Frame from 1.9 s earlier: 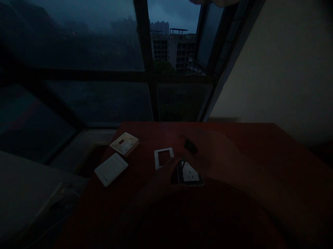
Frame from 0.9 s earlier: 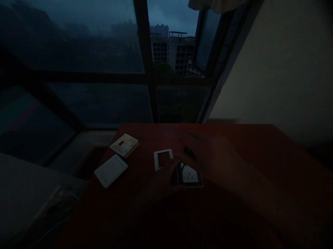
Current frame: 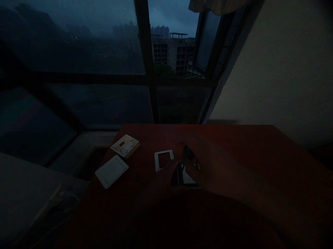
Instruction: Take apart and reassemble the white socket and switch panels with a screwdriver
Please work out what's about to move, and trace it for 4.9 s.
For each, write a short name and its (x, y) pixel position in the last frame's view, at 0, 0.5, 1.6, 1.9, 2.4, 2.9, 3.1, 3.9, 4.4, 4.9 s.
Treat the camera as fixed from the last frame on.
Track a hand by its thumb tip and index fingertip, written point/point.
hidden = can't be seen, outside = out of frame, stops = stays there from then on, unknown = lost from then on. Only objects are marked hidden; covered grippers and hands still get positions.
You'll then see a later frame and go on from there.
right hand: (186, 160)/(178, 149) (188, 153)/(179, 136) (185, 156)/(175, 138) (184, 150)/(177, 135) (186, 153)/(176, 135) (184, 154)/(179, 146) (185, 151)/(190, 149) (189, 160)/(183, 154) (189, 157)/(186, 152) (184, 153)/(190, 151)

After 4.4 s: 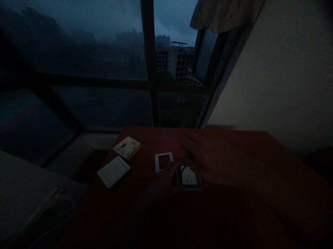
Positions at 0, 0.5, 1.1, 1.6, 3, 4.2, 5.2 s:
green-handled screwdriver: (188, 157) (189, 157) (186, 159) (189, 157) (207, 158) (203, 164) (201, 168)
white socket cover frame: (164, 163) (164, 163) (164, 163) (164, 163) (166, 162) (191, 175) (190, 176)
left hand: (186, 191)/(183, 163) (186, 191)/(184, 162) (186, 191)/(183, 165) (186, 191)/(184, 163) (166, 171)/(168, 164) (179, 182)/(176, 161) (182, 190)/(182, 164)
right hand: (189, 158)/(186, 153) (184, 154)/(190, 153) (185, 163)/(181, 156) (181, 157)/(190, 152) (212, 158)/(205, 161) (198, 172)/(197, 173) (197, 176)/(198, 175)

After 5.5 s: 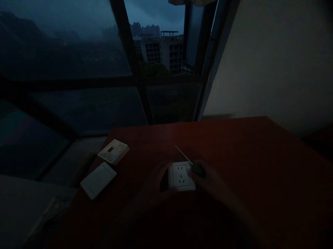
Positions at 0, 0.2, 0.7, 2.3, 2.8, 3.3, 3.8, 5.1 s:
green-handled screwdriver: (194, 165) (192, 166) (190, 171) (260, 145) (188, 150) (190, 152) stops
white socket panel with box: (181, 176) (181, 176) (180, 176) (232, 148) stops
white socket cover frame: (181, 176) (181, 176) (180, 176) (233, 147) stops
white open mounting box: (113, 151) (113, 151) (113, 151) (113, 151) (113, 151) (116, 151) (157, 152) (179, 165)
switch panel with dark base: (98, 181) (98, 181) (98, 181) (98, 181) (98, 181) (98, 181) (98, 181) (107, 176)
white switch cover frame: (98, 181) (98, 181) (98, 181) (98, 181) (98, 181) (98, 181) (98, 181) (107, 176)
left hand: (175, 190)/(172, 163) (173, 183)/(172, 162) (173, 183)/(172, 162) (227, 154)/(221, 142) (180, 165)/(182, 161) (119, 152)/(112, 141) (159, 159)/(155, 144) (115, 177)/(106, 157)
right hand: (191, 173)/(191, 166) (190, 174)/(189, 163) (188, 182)/(187, 164) (250, 147)/(247, 150) (188, 156)/(187, 155) (188, 158)/(188, 159) stops

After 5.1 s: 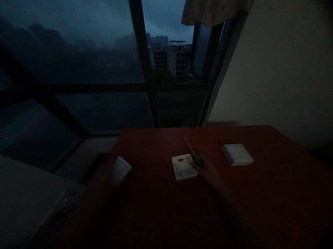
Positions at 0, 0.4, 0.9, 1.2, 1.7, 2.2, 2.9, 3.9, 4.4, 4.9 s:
green-handled screwdriver: (196, 156) (202, 155) (205, 193) (204, 219) (204, 217) (200, 214) (201, 213) (210, 203) (211, 194) (212, 184)
switch panel with dark base: (119, 171) (166, 178) (169, 179) (170, 178) (170, 178) (171, 179) (171, 182) (172, 184) (174, 186) (175, 186)
white switch cover frame: (119, 171) (166, 178) (169, 179) (170, 178) (170, 178) (171, 177) (165, 156) stops
left hand: (125, 174)/(118, 154) (165, 190)/(164, 164) (172, 189)/(170, 165) (173, 189)/(171, 165) (172, 188)/(171, 165) (175, 189)/(170, 164) (169, 163)/(166, 146) (176, 197)/(174, 171) (176, 193)/(176, 172) (176, 197)/(176, 173)
right hand: (192, 162)/(194, 163) (199, 159)/(200, 159) (209, 201)/(205, 190) (210, 233)/(204, 216) (209, 229)/(202, 211) (204, 223)/(197, 211) (204, 227)/(200, 210) (215, 213)/(208, 199) (219, 202)/(208, 195) (220, 188)/(215, 188)

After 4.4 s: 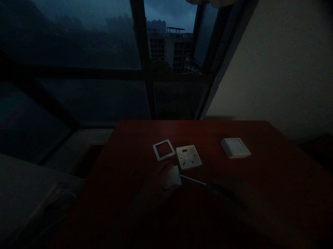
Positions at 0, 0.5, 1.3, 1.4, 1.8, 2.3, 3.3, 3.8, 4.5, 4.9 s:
green-handled screwdriver: (210, 185) (212, 175) (205, 175) (205, 173) (208, 171) (206, 186) (208, 182) (207, 193) (201, 186) (203, 183)
white switch rocker: (176, 175) (176, 176) (176, 177) (176, 177) (177, 177) (178, 175) (165, 144) stops
left hand: (175, 185)/(175, 165) (174, 189)/(175, 165) (174, 190)/(175, 166) (174, 190)/(175, 166) (175, 190)/(177, 167) (176, 187)/(177, 165) (163, 160)/(167, 146) (169, 190)/(172, 164) (170, 187)/(175, 166) (170, 185)/(174, 164)
right hand: (218, 193)/(207, 186) (220, 180)/(214, 179) (214, 179)/(209, 178) (210, 173)/(209, 175) (208, 168)/(211, 179) (209, 187)/(204, 189) (212, 187)/(206, 181) (214, 199)/(208, 193) (208, 189)/(200, 189) (209, 181)/(204, 186)

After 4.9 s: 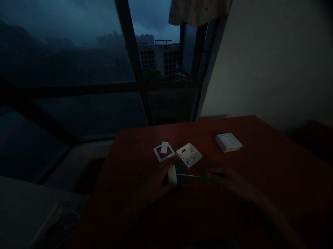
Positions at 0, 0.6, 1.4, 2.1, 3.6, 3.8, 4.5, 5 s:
green-handled screwdriver: (203, 178) (201, 179) (209, 171) (201, 159) stops
white open mounting box: (189, 155) (189, 155) (189, 155) (189, 159) (190, 167) stops
switch panel with dark base: (176, 176) (175, 176) (174, 176) (169, 172) (185, 166) stops
white switch rocker: (172, 174) (161, 155) (165, 152) stops
left hand: (173, 185)/(175, 165) (165, 159)/(161, 149) (174, 189)/(172, 162) (168, 183)/(168, 161) (187, 178)/(184, 156) (187, 179)/(183, 156) (183, 178)/(178, 155) (183, 179)/(178, 156)
right hand: (208, 175)/(205, 181) (207, 179)/(202, 178) (208, 176)/(206, 171) (200, 164)/(197, 159) (196, 164)/(197, 165) stops

